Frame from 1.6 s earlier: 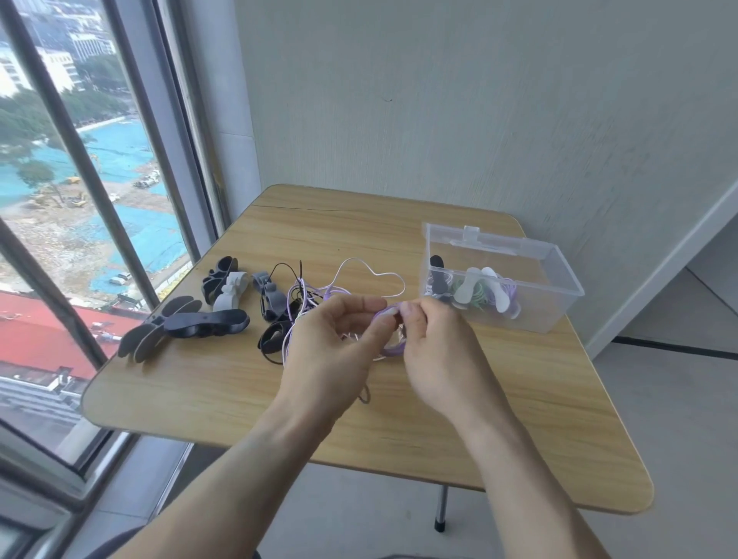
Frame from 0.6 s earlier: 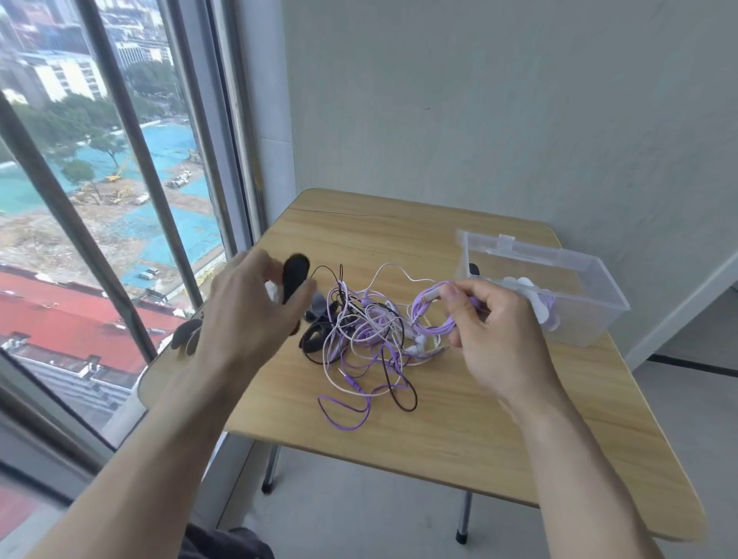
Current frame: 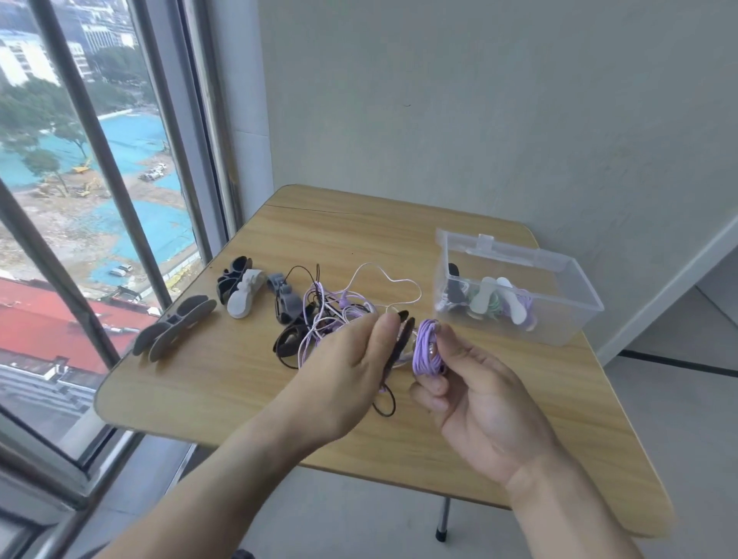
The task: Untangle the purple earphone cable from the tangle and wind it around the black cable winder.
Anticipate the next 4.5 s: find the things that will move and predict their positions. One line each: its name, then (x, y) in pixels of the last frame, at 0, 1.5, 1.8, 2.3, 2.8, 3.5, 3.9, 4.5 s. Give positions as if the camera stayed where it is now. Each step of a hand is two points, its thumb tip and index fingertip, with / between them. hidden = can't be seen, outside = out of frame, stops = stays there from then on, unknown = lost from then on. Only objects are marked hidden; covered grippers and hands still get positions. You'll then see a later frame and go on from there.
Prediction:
black cable winder: (399, 338) (422, 361) (403, 350) (405, 350) (401, 362) (395, 372) (403, 379) (402, 362)
coiled purple earphones: (427, 348) (438, 369) (410, 355) (408, 359) (423, 352) (416, 355) (424, 360) (408, 348)
left hand: (395, 311)/(374, 361) (414, 393)/(417, 348) (439, 350)/(441, 328) (432, 355)/(445, 340) (421, 356)/(423, 355) (419, 379)/(406, 377) (421, 371)/(410, 381) (395, 346)/(412, 341)
right hand: (430, 329)/(420, 351) (443, 337)/(428, 352) (430, 335)/(410, 347) (418, 344)/(405, 373) (429, 347)/(419, 340) (425, 351)/(412, 349) (425, 362)/(415, 356) (421, 354)/(406, 342)

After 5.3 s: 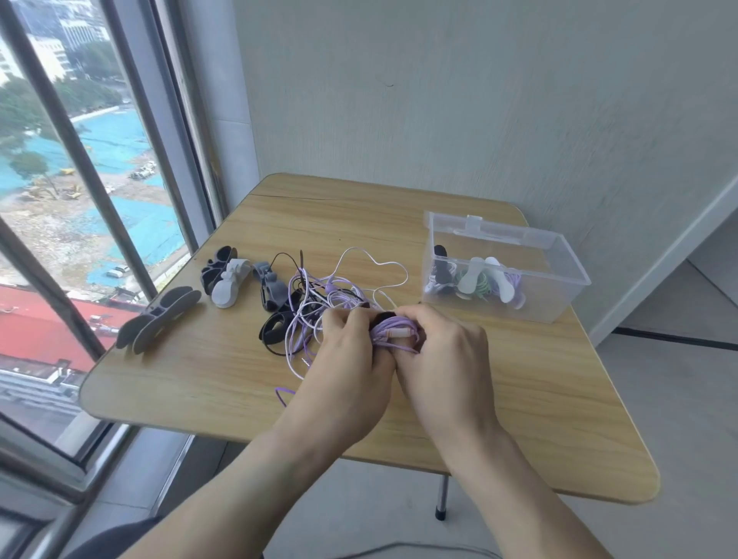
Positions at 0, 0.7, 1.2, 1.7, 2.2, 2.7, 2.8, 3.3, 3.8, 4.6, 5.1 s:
black cable winder: (383, 322) (352, 362) (365, 350) (361, 360) (381, 354) (361, 335) (358, 333) (393, 327) (389, 341) (398, 328) (383, 319)
coiled purple earphones: (395, 333) (398, 354) (388, 347) (381, 354) (399, 347) (383, 319) (383, 321) (400, 326) (397, 332) (401, 332) (384, 334)
left hand: (381, 336)/(396, 310) (406, 364)/(396, 377) (354, 293)/(358, 347) (348, 320)/(348, 366) (367, 316)/(361, 346) (400, 302)/(377, 340) (399, 302)/(383, 336) (396, 295)/(383, 339) (390, 301)/(371, 351) (386, 300)/(359, 350) (374, 292)/(383, 339)
right hand: (391, 334)/(386, 318) (399, 370)/(391, 365) (375, 366)/(375, 347) (376, 379)/(375, 355) (405, 372)/(399, 348) (398, 327)/(388, 338) (402, 323)/(381, 335) (405, 322)/(387, 332) (401, 317)/(392, 318) (411, 331)/(389, 300) (394, 312)/(388, 306)

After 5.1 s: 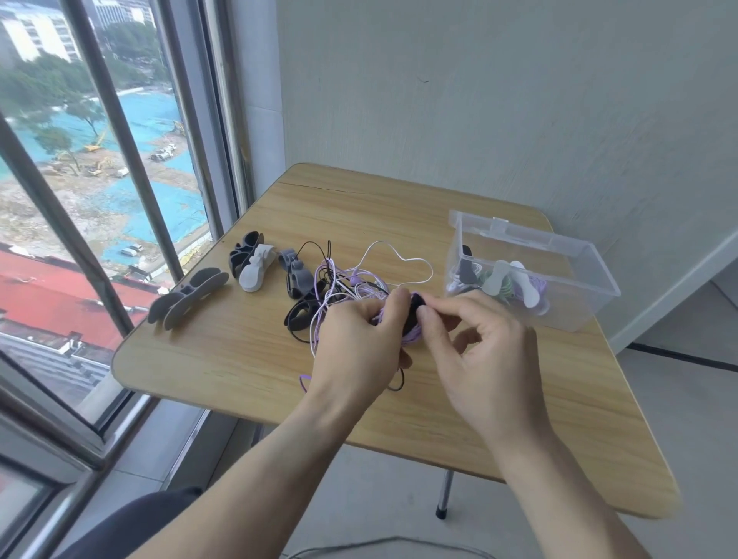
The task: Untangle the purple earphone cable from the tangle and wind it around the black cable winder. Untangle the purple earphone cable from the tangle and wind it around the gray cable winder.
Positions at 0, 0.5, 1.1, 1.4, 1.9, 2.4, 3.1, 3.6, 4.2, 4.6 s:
black cable winder: (412, 313) (411, 319) (433, 328) (431, 322) (398, 341) (420, 327) (585, 243) (558, 285) (571, 291) (571, 291)
coiled purple earphones: (412, 328) (395, 319) (400, 327) (403, 331) (408, 337) (426, 329) (587, 239) (561, 291) (579, 291) (579, 291)
tangle of purple, white and black earphones: (346, 290) (346, 290) (346, 290) (346, 290) (346, 290) (346, 290) (346, 290) (346, 290) (371, 315) (369, 307)
left hand: (405, 286)/(409, 333) (420, 294)/(387, 342) (417, 311)/(409, 353) (415, 289)/(415, 337) (386, 310)/(392, 342) (393, 301)/(390, 339) (410, 267)/(421, 279) (362, 259)/(373, 271) (369, 321)/(368, 313) (339, 263)/(343, 263)
right hand: (425, 307)/(419, 301) (428, 312)/(421, 310) (443, 321)/(418, 308) (436, 315)/(425, 299) (417, 328)/(411, 315) (442, 305)/(423, 307) (608, 228)/(606, 250) (548, 267)/(568, 258) (396, 297)/(417, 257) (394, 275)/(406, 281)

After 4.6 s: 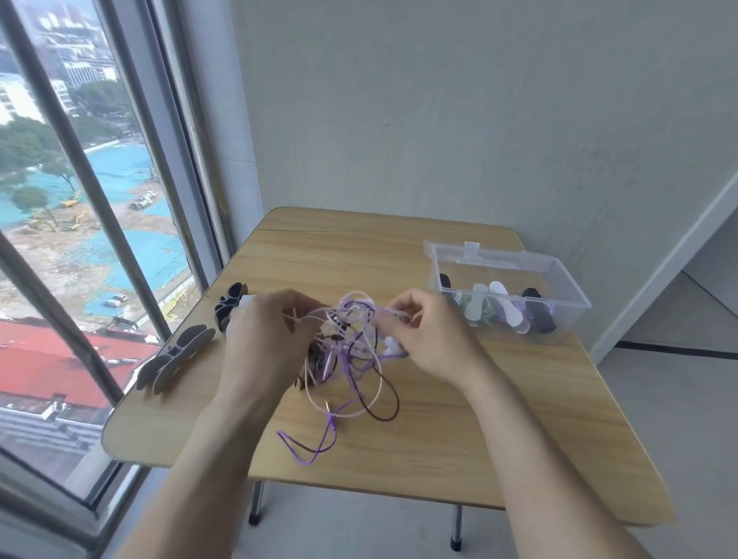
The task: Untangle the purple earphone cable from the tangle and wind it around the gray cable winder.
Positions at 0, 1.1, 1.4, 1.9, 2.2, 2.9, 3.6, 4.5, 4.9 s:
tangle of purple, white and black earphones: (352, 352) (360, 381) (364, 380) (364, 383) (362, 393) (364, 414) (387, 382) (388, 369) (402, 358)
left hand: (320, 310)/(324, 310) (352, 313)/(345, 332) (348, 334)/(354, 323) (346, 319)/(351, 314) (355, 316)/(361, 303) (373, 291)/(358, 269) (367, 318)/(384, 304) (371, 333)/(368, 309) (305, 291)/(314, 306)
right hand: (374, 314)/(386, 319) (452, 272)/(445, 276) (513, 255)/(493, 282) (433, 315)/(432, 289) (370, 347)/(373, 343) (340, 349)/(341, 325) (466, 260)/(453, 262) (407, 306)/(412, 303) (463, 278)/(462, 279)

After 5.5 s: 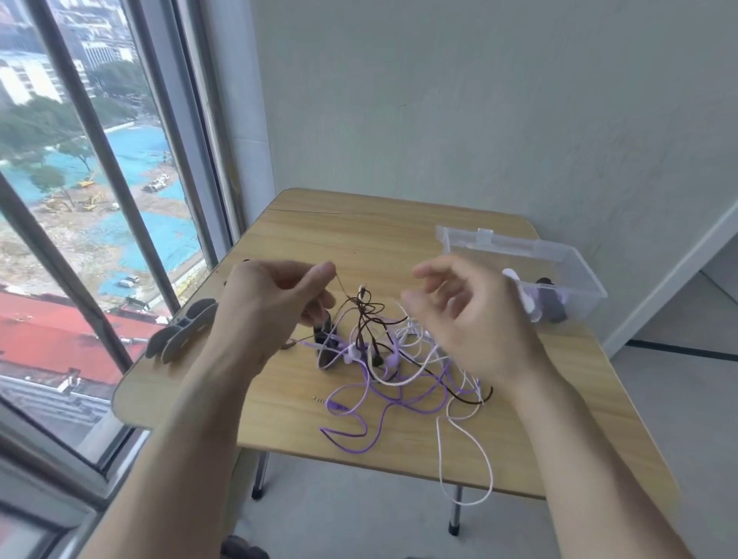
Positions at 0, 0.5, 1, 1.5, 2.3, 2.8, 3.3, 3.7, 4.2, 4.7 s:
tangle of purple, white and black earphones: (386, 360) (391, 368) (427, 355) (431, 349) (423, 351) (406, 353) (404, 359) (409, 364) (412, 357) (415, 364)
left hand: (327, 261)/(332, 282) (350, 278)/(339, 301) (321, 230)/(328, 262) (302, 232)/(316, 247) (372, 307)/(368, 320) (383, 251)/(356, 288) (375, 260)/(353, 317) (401, 294)/(361, 325) (388, 298)/(388, 300) (422, 314)/(415, 309)
right hand: (404, 296)/(412, 277) (373, 305)/(381, 313) (452, 259)/(454, 267) (488, 264)/(498, 257) (577, 208)/(535, 224) (614, 233)/(574, 242) (504, 296)/(533, 298) (421, 282)/(417, 294) (558, 228)/(558, 241) (414, 300)/(415, 320)

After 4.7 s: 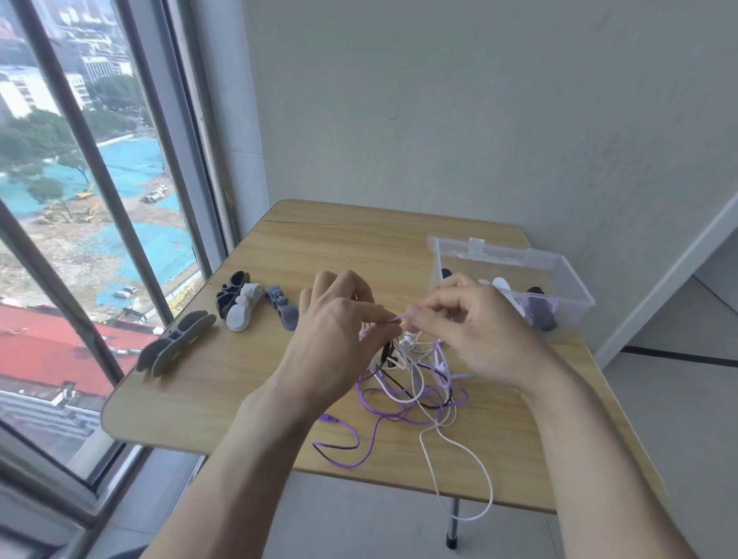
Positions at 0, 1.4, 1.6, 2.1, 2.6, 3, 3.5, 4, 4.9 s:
tangle of purple, white and black earphones: (404, 375) (392, 373) (389, 376) (377, 381) (386, 371) (394, 374) (390, 384) (401, 373) (392, 380)
left hand: (410, 324)/(405, 320) (348, 341)/(372, 320) (354, 333)/(372, 327) (341, 341)/(355, 338) (353, 312)/(338, 336) (369, 329)/(348, 333) (363, 349)/(379, 321) (394, 353)/(386, 319) (359, 323)/(371, 311)
right hand: (402, 311)/(403, 330) (499, 367)/(509, 338) (413, 332)/(406, 319) (382, 354)/(385, 351) (455, 244)/(446, 252) (482, 244)/(485, 261) (379, 356)/(392, 369) (428, 269)/(419, 276) (432, 287)/(424, 296)

